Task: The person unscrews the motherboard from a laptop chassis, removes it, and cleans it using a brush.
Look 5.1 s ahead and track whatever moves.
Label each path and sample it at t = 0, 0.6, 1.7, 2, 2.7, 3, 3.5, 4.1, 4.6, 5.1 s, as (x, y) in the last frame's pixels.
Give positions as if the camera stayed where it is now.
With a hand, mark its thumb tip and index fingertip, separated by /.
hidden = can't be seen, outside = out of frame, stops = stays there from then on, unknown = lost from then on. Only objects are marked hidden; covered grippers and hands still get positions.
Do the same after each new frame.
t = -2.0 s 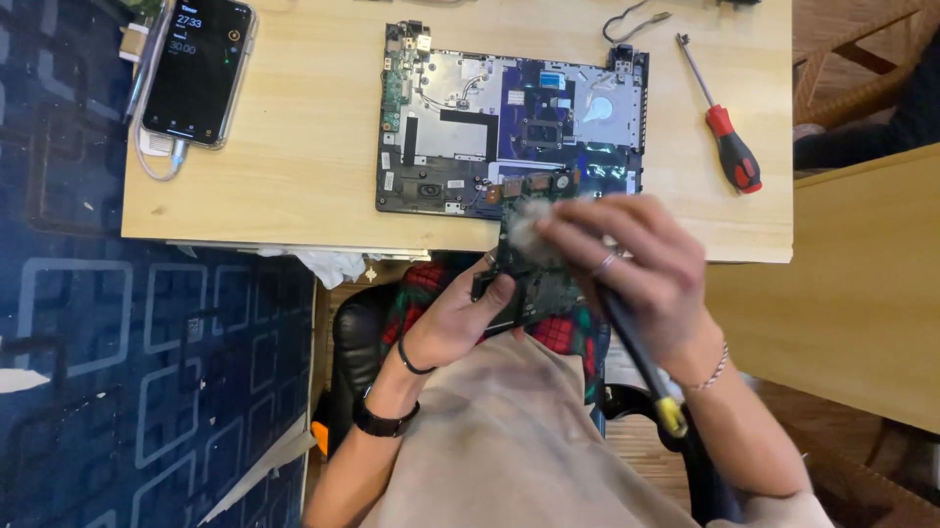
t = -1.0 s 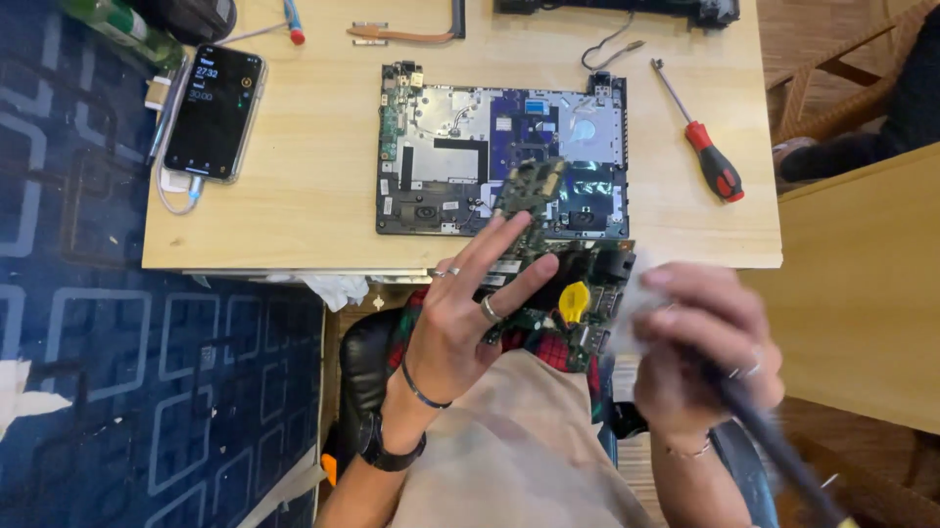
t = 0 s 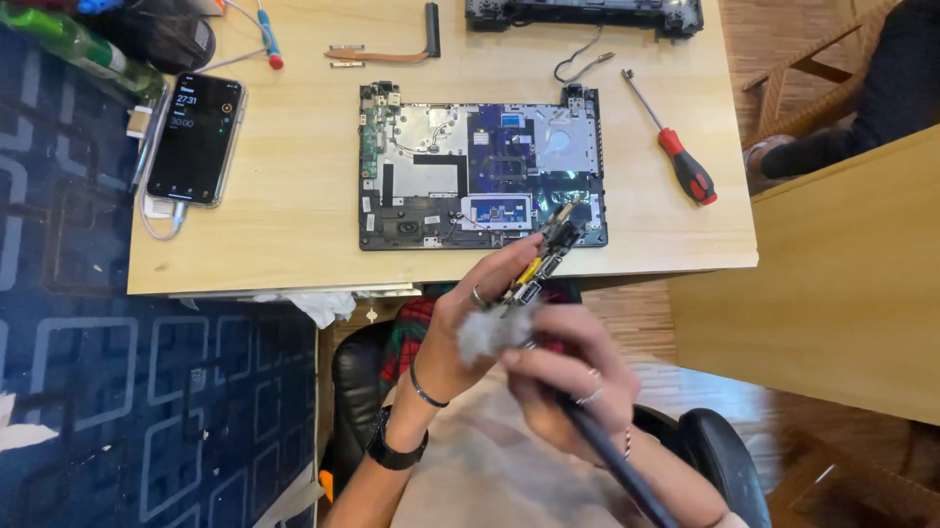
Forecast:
green laptop motherboard: (539, 264) (511, 252) (493, 230) (469, 242) (460, 227) (469, 243) (493, 233) (491, 224) (460, 232) (452, 217)
black dusting brush with gold tip: (566, 411) (623, 297) (506, 404) (602, 284) (497, 354) (589, 290) (564, 351) (575, 325) (473, 383) (481, 351)
left hand: (526, 300)/(542, 248) (522, 341)/(525, 303) (428, 274)/(453, 310) (408, 271)/(471, 228) (418, 294)/(449, 258) (420, 284)/(465, 236) (417, 277)/(489, 248) (424, 258)/(484, 230) (389, 265)/(459, 246) (402, 268)/(470, 240)
right hand: (505, 347)/(505, 361) (585, 230)/(579, 231) (464, 349)/(460, 331) (578, 215)/(566, 214) (474, 302)/(457, 303) (564, 231)/(553, 231) (526, 294)/(516, 297) (537, 267)/(529, 266) (436, 346)/(424, 335) (459, 296)/(440, 302)

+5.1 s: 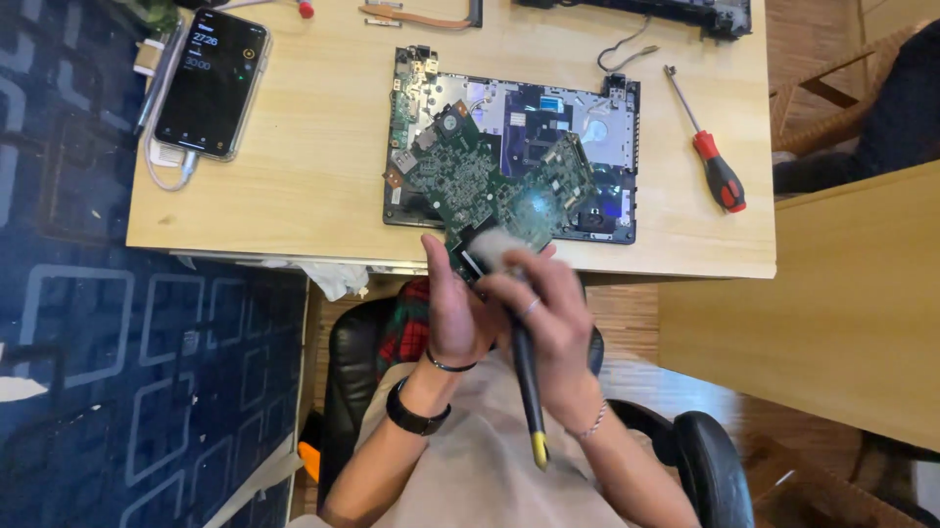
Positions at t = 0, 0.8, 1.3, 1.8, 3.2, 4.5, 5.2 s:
green laptop motherboard: (492, 198) (509, 213) (535, 228) (502, 225) (525, 237) (518, 228) (534, 237)
black dusting brush with gold tip: (520, 340) (573, 336) (669, 293) (665, 269) (709, 218) (583, 259) (584, 263)
left hand: (435, 247)/(506, 224) (447, 249)/(502, 225) (466, 248)/(523, 213) (421, 248)/(483, 218) (482, 259)/(486, 237) (460, 235)/(478, 186) (427, 232)/(501, 184)
right hand: (500, 282)/(481, 287) (570, 276)/(547, 278) (662, 236)/(651, 233) (638, 211)/(627, 209) (695, 195)/(659, 176) (533, 234)/(532, 229) (541, 222)/(537, 219)

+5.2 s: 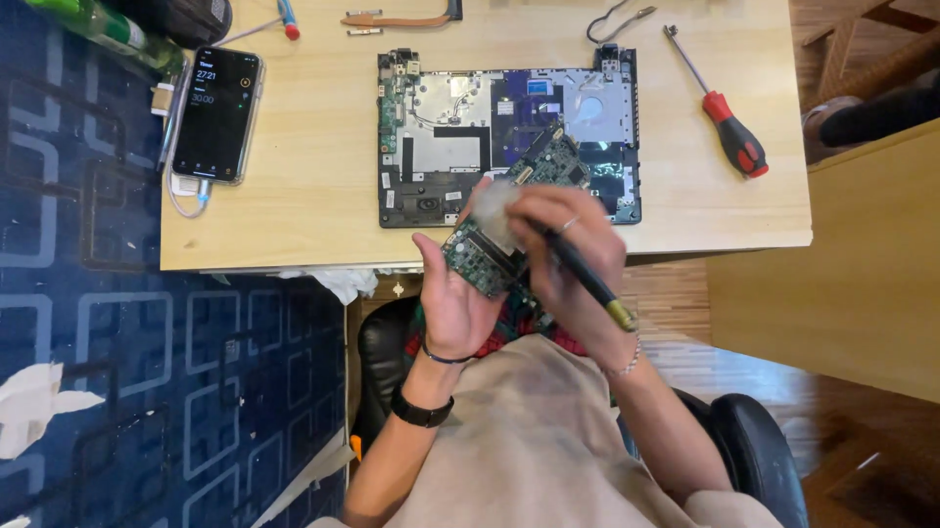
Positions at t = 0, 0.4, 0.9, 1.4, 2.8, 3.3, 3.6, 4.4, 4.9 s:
green laptop motherboard: (519, 227) (516, 230) (528, 243) (522, 249) (463, 198) (429, 199) (462, 197) (479, 195) (446, 199)
black dusting brush with gold tip: (560, 251) (536, 285) (643, 267) (548, 313) (504, 296) (594, 281) (566, 291) (581, 283) (625, 273)
left hand: (408, 234)/(482, 177) (415, 242)/(481, 195) (421, 228)/(503, 179) (403, 216)/(499, 178) (352, 249)/(381, 194) (323, 260)/(350, 186) (364, 252)/(396, 183) (385, 244)/(421, 177) (339, 251)/(375, 180)
right hand: (511, 214)/(506, 210) (483, 269)/(477, 260) (580, 218)/(580, 215) (496, 284)/(492, 277) (473, 270)/(462, 262) (571, 241)/(558, 231) (536, 252)/(522, 250) (561, 254)/(546, 247) (605, 246)/(588, 239)

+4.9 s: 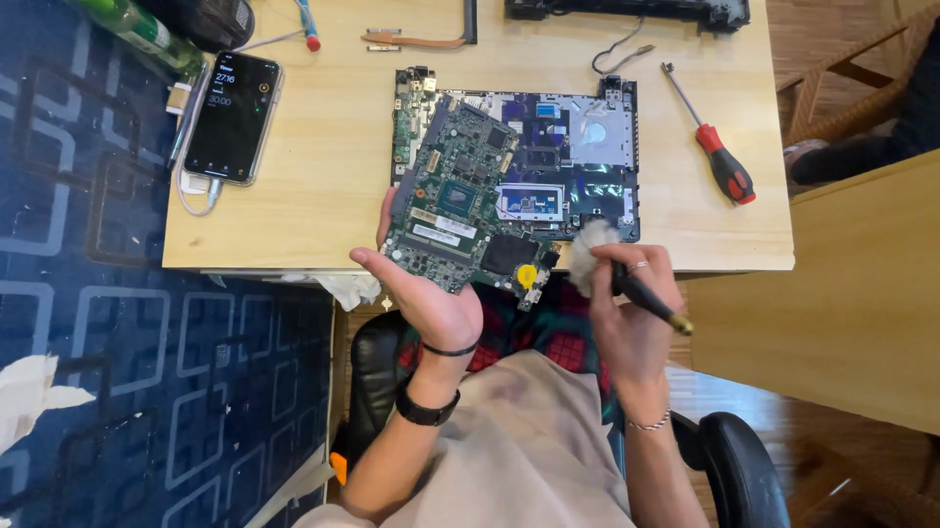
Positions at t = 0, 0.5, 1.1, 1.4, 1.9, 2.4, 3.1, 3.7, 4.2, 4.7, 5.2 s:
green laptop motherboard: (461, 208) (532, 222) (513, 230) (509, 236) (501, 244) (521, 248) (518, 239) (514, 232) (504, 231) (525, 244) (508, 223)
black dusting brush with gold tip: (629, 286) (544, 285) (553, 260) (574, 236) (667, 189) (599, 258) (546, 315) (582, 279) (737, 294) (569, 296) (561, 291)
left hand: (356, 253)/(393, 187) (427, 283)/(457, 247) (403, 249)/(459, 200) (410, 245)/(464, 198) (397, 251)/(451, 206) (420, 254)/(480, 216) (414, 252)/(467, 209) (401, 251)/(467, 204) (388, 233)/(452, 185) (414, 242)/(482, 204) (397, 227)/(462, 182)
right hand: (609, 260)/(595, 252) (487, 256)/(471, 248) (512, 252)/(496, 241) (552, 192)/(539, 189) (633, 148)/(626, 145) (530, 249)/(535, 238) (504, 288)/(496, 285) (534, 258)/(525, 256) (666, 255)/(677, 260) (505, 282)/(504, 276) (525, 282)/(514, 275)

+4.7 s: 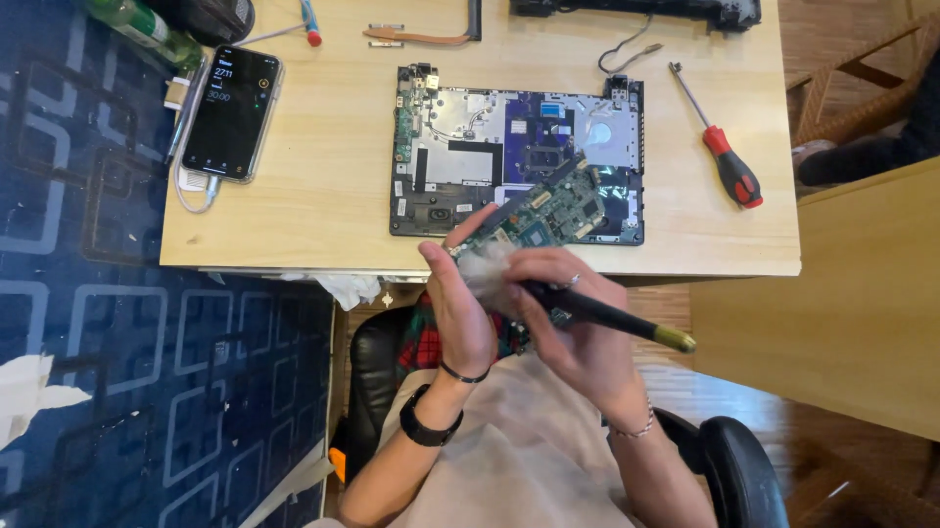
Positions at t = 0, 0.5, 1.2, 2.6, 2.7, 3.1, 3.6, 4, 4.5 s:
green laptop motherboard: (526, 246) (509, 225) (542, 236) (533, 218) (521, 209) (553, 227) (508, 219) (510, 219) (532, 246)
black dusting brush with gold tip: (570, 302) (562, 296) (609, 288) (568, 317) (560, 316) (566, 326) (642, 278) (546, 306) (626, 239)
left hand: (412, 243)/(482, 205) (395, 229)/(463, 183) (433, 236)/(505, 188) (440, 242)/(481, 195) (423, 233)/(471, 181) (466, 252)/(515, 203) (399, 242)/(451, 182) (419, 251)/(459, 194) (430, 260)/(484, 208)
right hand: (505, 287)/(503, 281) (525, 286)/(514, 279) (539, 264)/(542, 263) (516, 278)/(509, 278) (520, 287)/(515, 287) (510, 277)/(499, 276) (598, 242)/(592, 240) (507, 266)/(498, 266) (597, 183)/(586, 180)

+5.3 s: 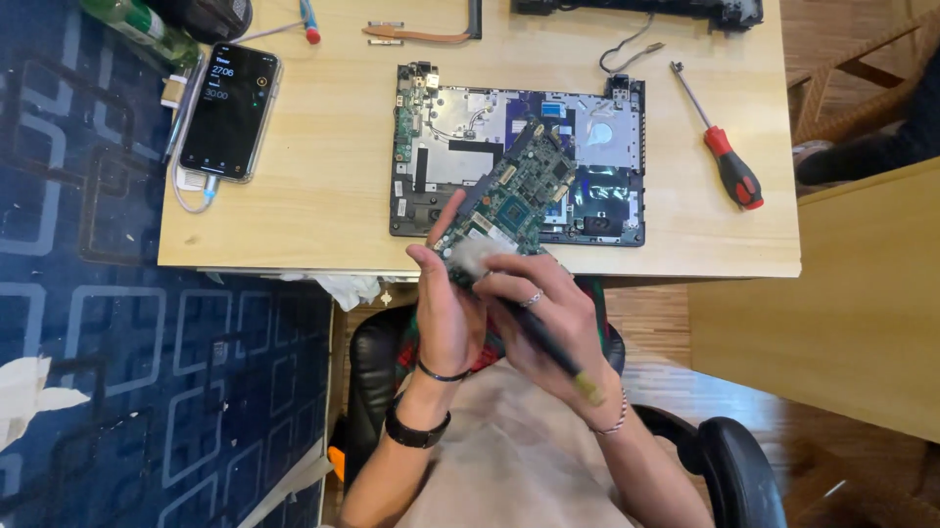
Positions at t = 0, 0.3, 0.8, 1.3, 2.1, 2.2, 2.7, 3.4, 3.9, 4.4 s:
green laptop motherboard: (507, 224) (508, 241) (489, 242) (496, 231) (500, 250) (510, 257) (507, 251) (515, 230) (525, 242) (393, 214)
black dusting brush with gold tip: (524, 318) (651, 223) (733, 252) (542, 295) (554, 283) (600, 249) (561, 290) (546, 320) (531, 338) (640, 301)
left hand: (408, 247)/(451, 198) (396, 249)/(458, 199) (371, 242)/(428, 195) (380, 245)/(431, 197) (395, 253)/(446, 211) (409, 254)/(460, 217) (405, 250)/(458, 210) (408, 246)/(456, 193) (433, 256)/(481, 208) (281, 251)/(321, 194)
right hand: (492, 292)/(476, 292) (608, 177)/(602, 176) (686, 191)/(691, 190) (484, 277)/(478, 273) (500, 261)/(494, 259) (554, 211)/(546, 208) (517, 249)/(502, 254) (511, 287)/(498, 285) (507, 294)/(487, 302) (588, 268)/(586, 265)

